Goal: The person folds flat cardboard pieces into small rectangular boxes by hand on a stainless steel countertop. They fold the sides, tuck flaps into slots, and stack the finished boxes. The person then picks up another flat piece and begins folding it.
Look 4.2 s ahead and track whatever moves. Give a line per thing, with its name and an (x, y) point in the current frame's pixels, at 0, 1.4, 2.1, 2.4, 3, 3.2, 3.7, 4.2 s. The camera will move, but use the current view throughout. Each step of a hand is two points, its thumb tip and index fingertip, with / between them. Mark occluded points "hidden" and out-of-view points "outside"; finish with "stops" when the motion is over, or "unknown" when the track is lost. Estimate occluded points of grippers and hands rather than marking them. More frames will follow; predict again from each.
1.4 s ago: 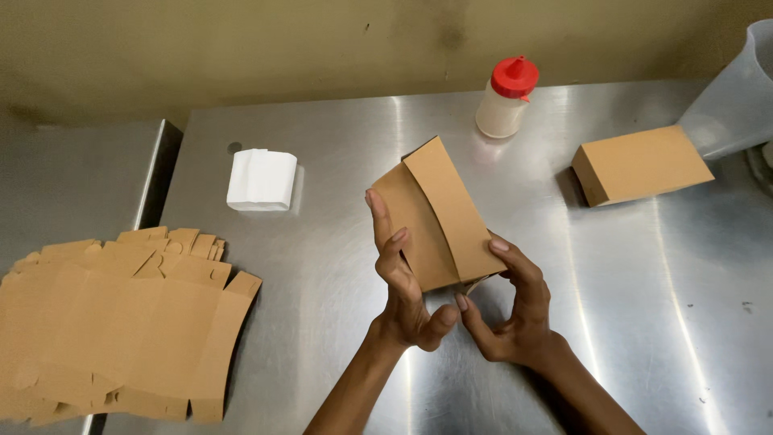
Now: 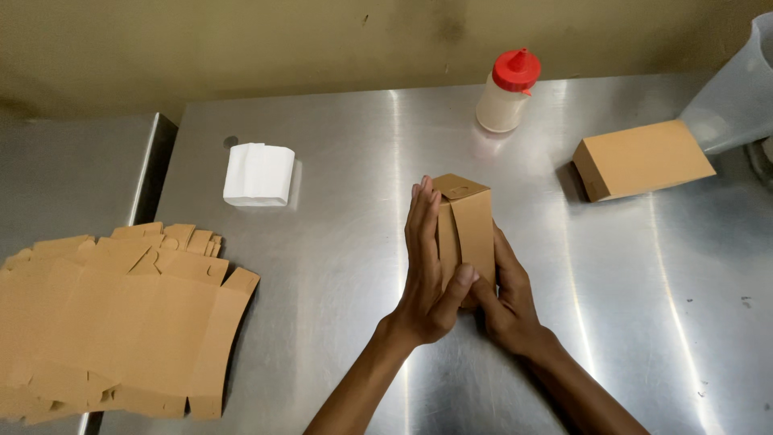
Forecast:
folded brown cardboard box: (463, 236) (452, 235) (458, 211) (460, 209) (563, 158) (621, 139) (618, 150) (622, 154)
left hand: (470, 266)/(432, 192) (461, 244)/(428, 185) (433, 225)/(422, 189) (464, 240)/(428, 186) (579, 214)/(567, 142) (640, 189)/(625, 114) (630, 190)/(584, 97) (619, 187)/(585, 102)
right hand: (470, 267)/(477, 204) (471, 259)/(480, 206) (484, 239)/(478, 218) (491, 246)/(478, 214) (729, 202)/outside (705, 189)/(736, 166) (708, 183)/(697, 170) (725, 179)/(690, 170)

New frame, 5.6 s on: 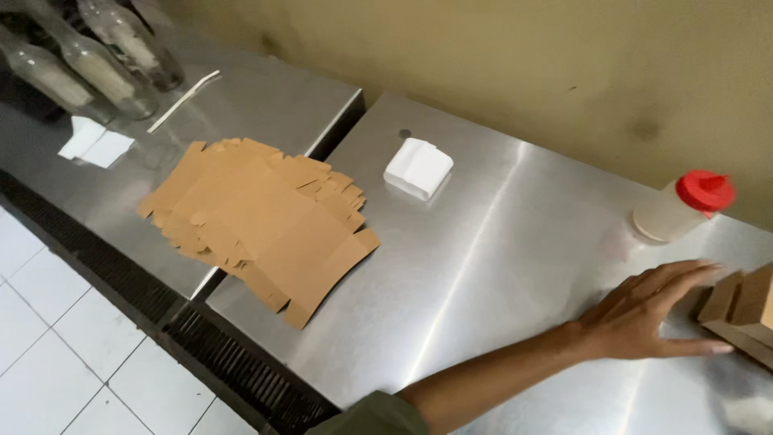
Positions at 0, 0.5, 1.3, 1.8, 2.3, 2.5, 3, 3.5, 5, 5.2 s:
flat die-cut cardboard box blank: (272, 227) (252, 223) (237, 223) (227, 170) (306, 192) (446, 311) (495, 395) (494, 388) (468, 387) (470, 383)
left hand: (710, 355)/(718, 273) (354, 288)/(338, 246) (299, 255)/(309, 240) (165, 200)/(195, 171) (192, 186)/(198, 138) (367, 238)/(389, 199) (502, 286)/(520, 275) (494, 317)/(484, 272) (477, 334)/(491, 295) (479, 333)/(493, 295)

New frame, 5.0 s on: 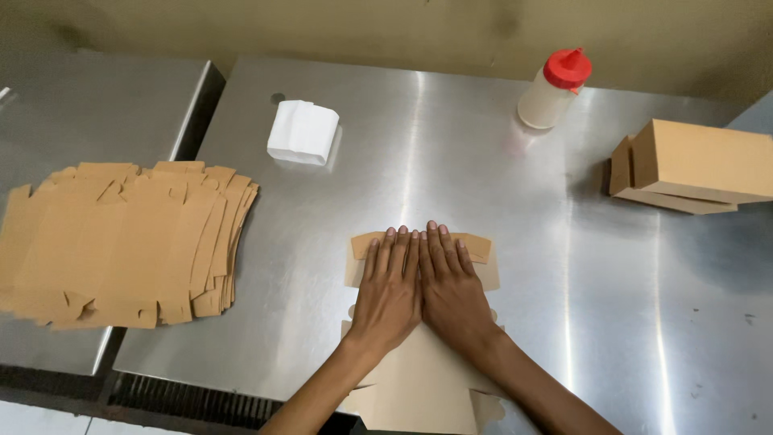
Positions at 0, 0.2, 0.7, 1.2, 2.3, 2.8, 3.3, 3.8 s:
flat die-cut cardboard box blank: (423, 336) (422, 334) (425, 339) (428, 334) (427, 335) (427, 336) (422, 328) (420, 320)
left hand: (417, 281)/(417, 238) (418, 279)/(419, 237) (424, 276)/(426, 233) (429, 275)/(427, 233) (436, 274)/(427, 234) (434, 274)/(426, 236) (320, 399)/(324, 375) (258, 398)/(267, 387)
right hand: (429, 279)/(419, 238) (429, 278)/(420, 238) (433, 276)/(430, 238) (432, 271)/(430, 238) (443, 272)/(439, 234) (440, 272)/(437, 239) (456, 272)/(435, 230) (442, 274)/(432, 232)

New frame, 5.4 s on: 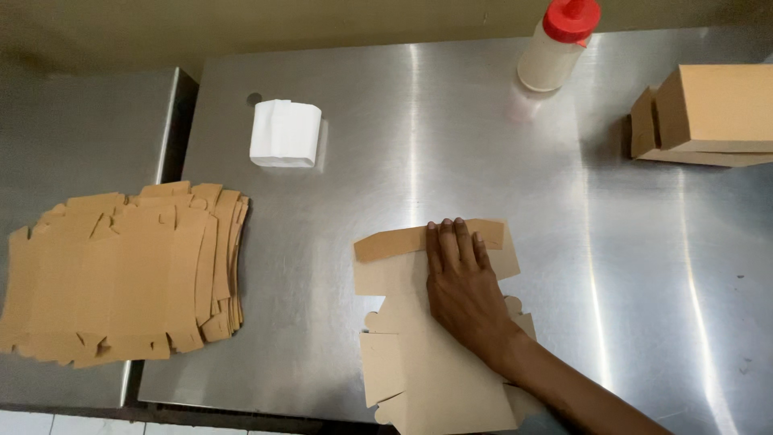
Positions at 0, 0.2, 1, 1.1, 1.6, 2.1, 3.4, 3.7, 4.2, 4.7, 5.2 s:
flat die-cut cardboard box blank: (435, 329) (433, 328) (447, 317) (456, 313) (463, 304) (446, 300) (452, 304) (452, 303) (450, 300) (446, 299) (442, 301)
right hand: (442, 275)/(429, 230) (433, 275)/(416, 226) (451, 254)/(460, 207) (462, 250)/(476, 205) (475, 245)/(482, 205) (500, 209)/(509, 221) (475, 233)/(474, 198) (472, 234)/(477, 197) (470, 230)/(480, 190) (474, 227)/(479, 189) (486, 219)/(480, 191)

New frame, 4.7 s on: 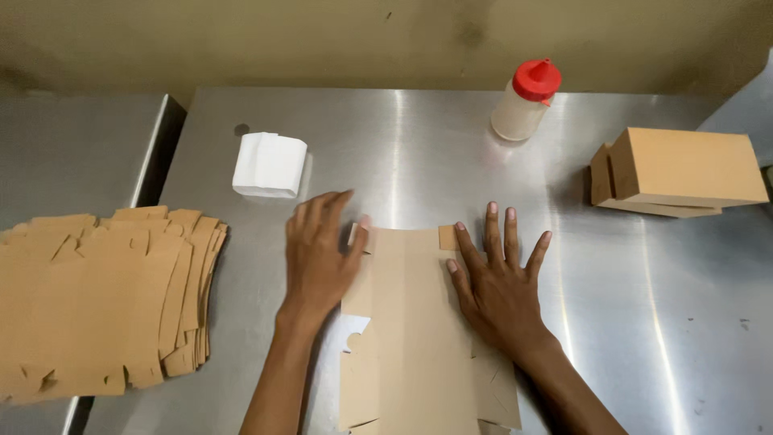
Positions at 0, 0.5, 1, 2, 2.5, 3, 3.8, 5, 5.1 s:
left hand: (364, 228)/(358, 203) (367, 237)/(371, 239) (386, 260)/(381, 249) (408, 282)/(374, 214) (359, 245)/(362, 222) (365, 248)/(369, 222) (393, 278)/(394, 253) (423, 272)/(422, 244) (419, 268)/(423, 246)
right hand: (452, 264)/(456, 228) (463, 257)/(458, 230) (462, 257)/(457, 228) (457, 259)/(461, 225) (474, 247)/(475, 225) (484, 251)/(485, 221) (493, 269)/(468, 257) (463, 266)/(458, 233) (467, 263)/(463, 233)

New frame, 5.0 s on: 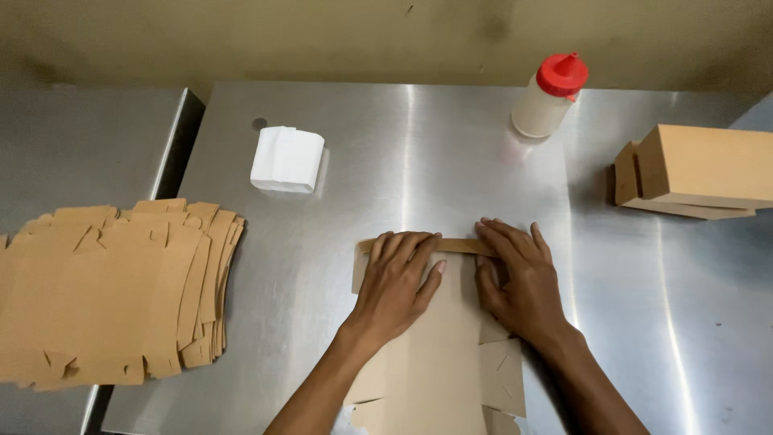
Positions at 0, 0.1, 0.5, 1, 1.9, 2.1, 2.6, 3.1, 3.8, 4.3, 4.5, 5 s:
flat die-cut cardboard box blank: (435, 336) (433, 339) (443, 343) (444, 342) (439, 342) (441, 341) (440, 334) (441, 332) (430, 339) (445, 365) (468, 375) (480, 276)
left hand: (441, 268)/(440, 239) (437, 264)/(441, 242) (449, 276)/(452, 250) (448, 279)/(447, 246) (426, 276)/(415, 258) (414, 250)/(403, 230) (398, 243)/(377, 217) (419, 256)/(407, 238) (390, 234)/(393, 217) (558, 276)/(532, 251) (554, 250)/(556, 249) (444, 200)/(462, 212)
right hand: (481, 262)/(476, 229) (486, 260)/(482, 229) (460, 279)/(454, 251) (458, 280)/(455, 250) (472, 279)/(463, 266) (490, 253)/(487, 236) (474, 262)/(477, 239) (474, 262)/(473, 237) (500, 250)/(490, 232) (531, 261)/(511, 238) (558, 282)/(538, 247) (597, 233)/(571, 207)

